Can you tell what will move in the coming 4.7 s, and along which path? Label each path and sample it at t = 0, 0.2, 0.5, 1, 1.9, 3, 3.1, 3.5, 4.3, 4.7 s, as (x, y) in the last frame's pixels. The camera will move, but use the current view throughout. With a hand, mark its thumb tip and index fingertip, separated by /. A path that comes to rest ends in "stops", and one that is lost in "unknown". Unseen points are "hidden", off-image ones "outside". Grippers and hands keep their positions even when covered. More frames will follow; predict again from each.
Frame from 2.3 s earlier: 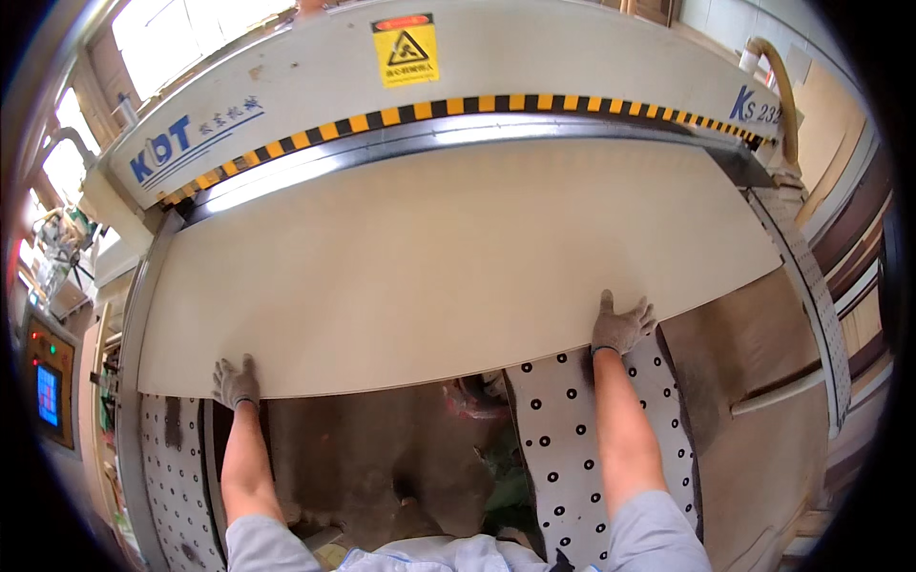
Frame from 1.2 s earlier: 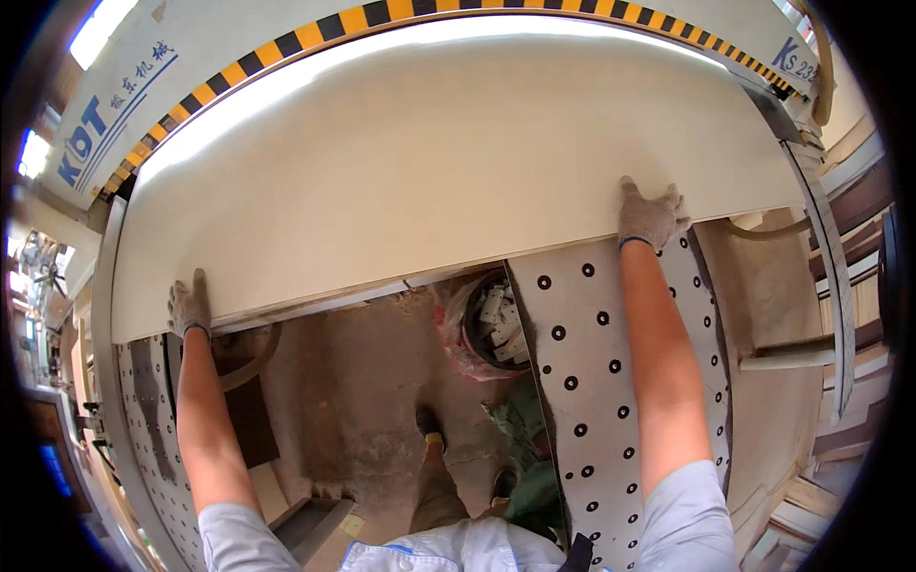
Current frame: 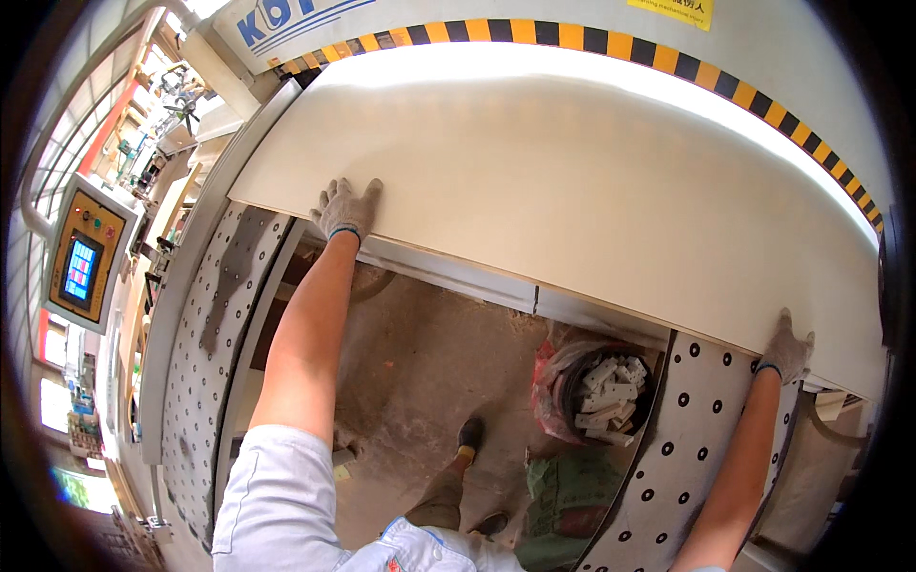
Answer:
large cream laminated board: (558, 172) (560, 168) (554, 166) (535, 157) (464, 143) (498, 132) (498, 134) (484, 131) (490, 147) (484, 134)
left hand: (377, 183)/(338, 180) (379, 178)/(339, 176) (383, 175)/(344, 173) (390, 171)/(355, 169) (387, 175)/(380, 170) (184, 214)/(165, 204) (152, 214)/(133, 206) (133, 220)/(114, 210) (210, 371)/(196, 364) (212, 369)/(198, 365)
right hand: (787, 310)/(811, 336) (789, 307)/(812, 333) (788, 298)/(813, 322) (796, 294)/(820, 319) (595, 197)/(639, 203) (564, 204)/(604, 221) (563, 200)/(606, 222) (552, 196)/(599, 217) (583, 192)/(623, 215) (592, 179)/(632, 198)

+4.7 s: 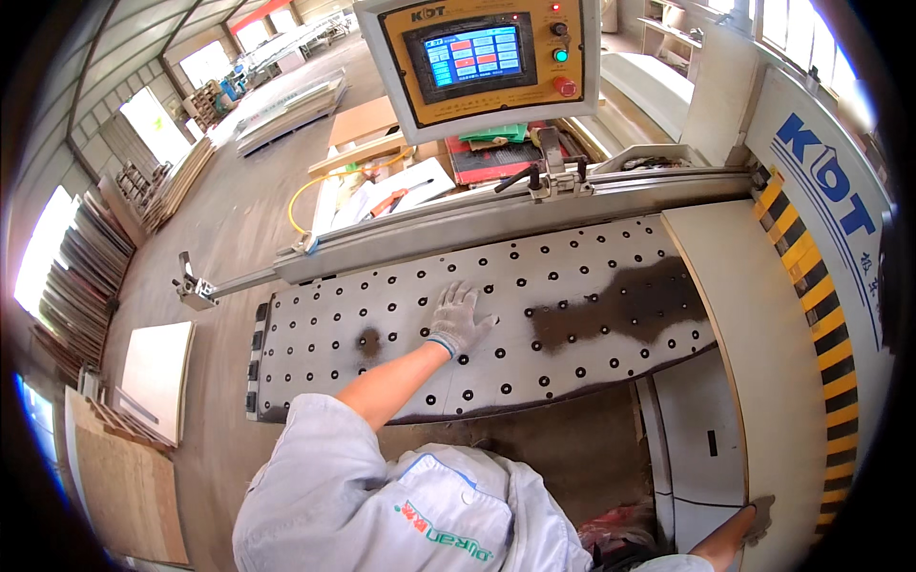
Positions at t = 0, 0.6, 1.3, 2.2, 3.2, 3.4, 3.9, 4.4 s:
large cream laminated board: (780, 400) (782, 406) (782, 402) (782, 403) (785, 444) stops

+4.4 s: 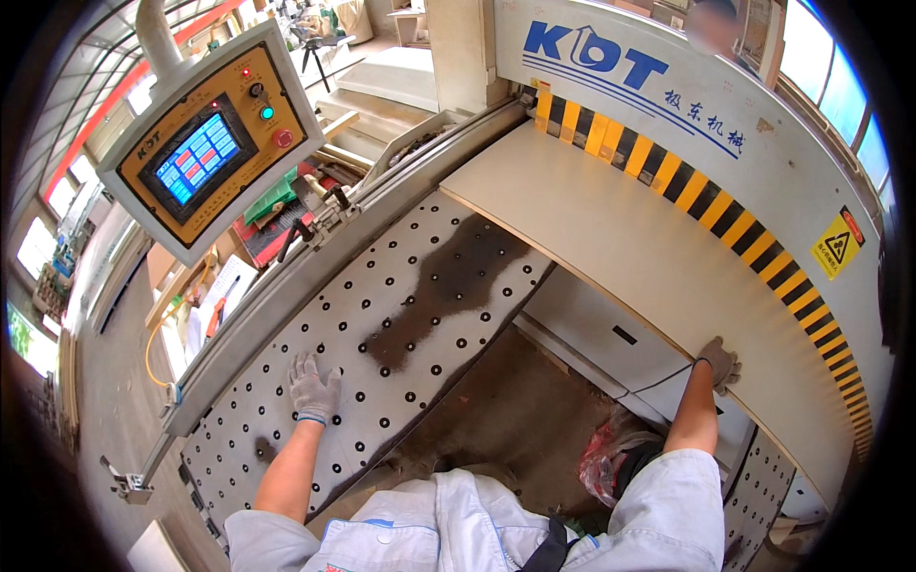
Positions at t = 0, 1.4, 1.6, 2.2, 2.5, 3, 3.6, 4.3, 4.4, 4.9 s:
large cream laminated board: (694, 286) (679, 282) (681, 285) (690, 293) (688, 289) (671, 309) (668, 429) outside outside outside
left hand: (334, 373)/(309, 356) (607, 323)/(616, 279) (605, 305)/(613, 271) (608, 293)/(613, 269) (614, 292)/(617, 269) (582, 339)/(589, 314) (500, 450)/(514, 425) (370, 560)/(371, 549) (351, 571)/(347, 559) outside
right hand: (722, 340)/(734, 355) (688, 405)/(700, 399) (727, 416)/(718, 414) (744, 392)/(737, 388) (745, 391)/(738, 389) (732, 434)/(727, 431) (683, 526)/(680, 523) outside outside outside

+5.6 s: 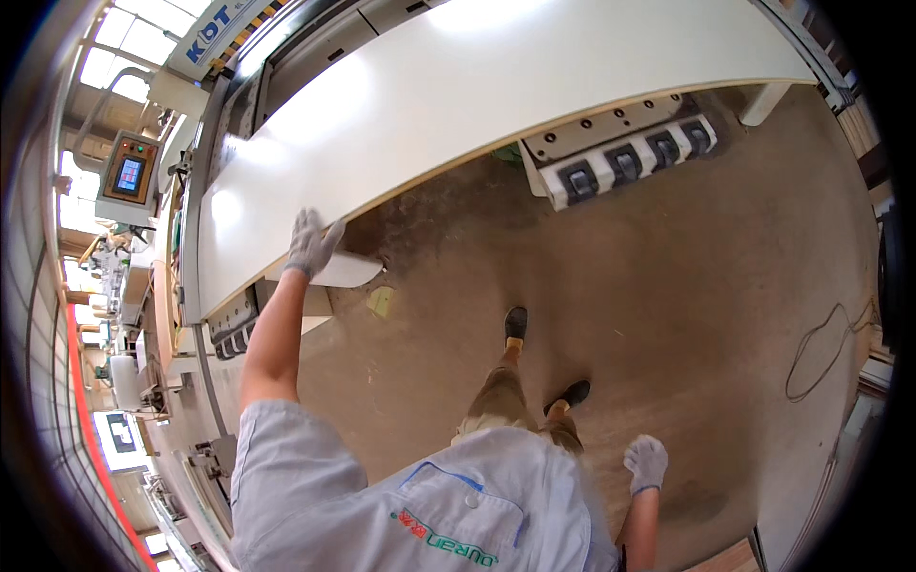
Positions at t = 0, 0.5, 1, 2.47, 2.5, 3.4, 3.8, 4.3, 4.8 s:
large cream laminated board: (429, 93) (429, 74) (469, 77) (517, 60) (512, 64) (460, 69) (419, 86) (373, 81) (367, 36)
left hand: (341, 224)/(309, 209) (459, 145)/(413, 125) (432, 113)/(385, 108) (705, 54)/(666, 26) (708, 58)/(669, 29) (496, 373)/(460, 371) (345, 240)/(316, 251) (320, 167)/(299, 193) (310, 112)/(289, 134)
right hand: (641, 437)/(646, 445) (611, 483)/(615, 490) (667, 440)/(665, 449) (781, 345)/(784, 348) (781, 346)/(784, 348) (650, 149)/(657, 132) (591, 77)/(614, 71) (576, 39)/(597, 35) (523, 0)/outside

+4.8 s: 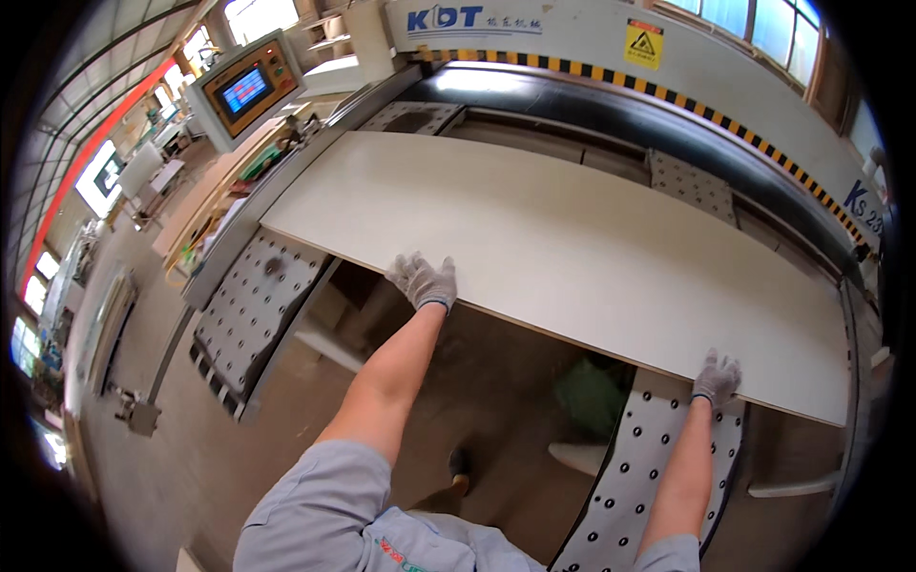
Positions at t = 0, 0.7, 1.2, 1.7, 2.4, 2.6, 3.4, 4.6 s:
large cream laminated board: (572, 250) (595, 194) (597, 170) (625, 179) (615, 148) (603, 134) (546, 122) (524, 106)
left hand: (450, 259)/(413, 253) (458, 187)/(435, 180) (472, 167)/(450, 160) (475, 160)/(455, 153) (507, 138)/(485, 131) (520, 135)/(497, 128) (506, 124)/(489, 111) (436, 123)/(416, 117)
right hand: (713, 351)/(728, 360) (708, 276)/(727, 288) (706, 252)/(723, 265) (701, 245)/(713, 255) (710, 211)/(722, 220) (716, 210)/(727, 220) (614, 158)/(643, 160) (613, 170)/(634, 167)

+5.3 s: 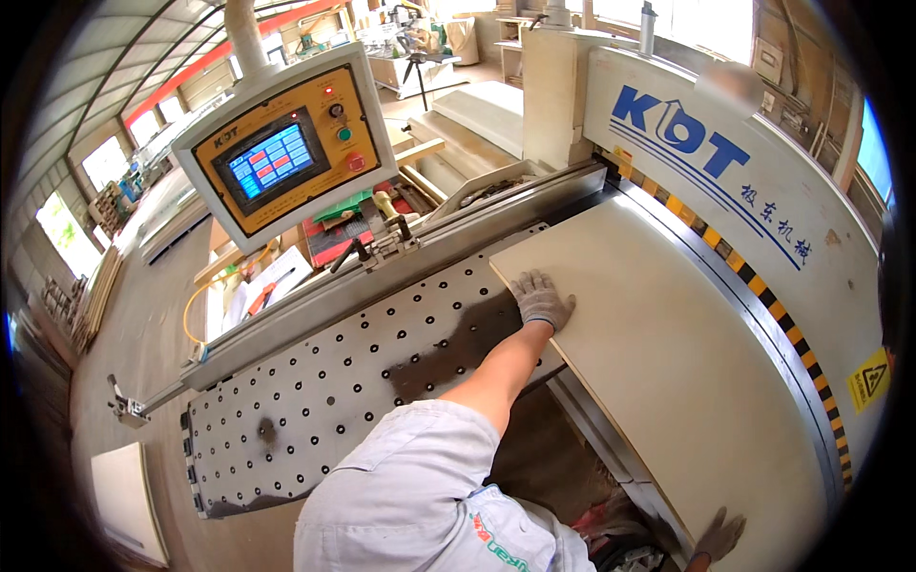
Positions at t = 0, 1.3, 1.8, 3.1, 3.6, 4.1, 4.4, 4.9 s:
large cream laminated board: (687, 365) (701, 403) (704, 403) (740, 459) (756, 494) (746, 453) (746, 436) (748, 419)

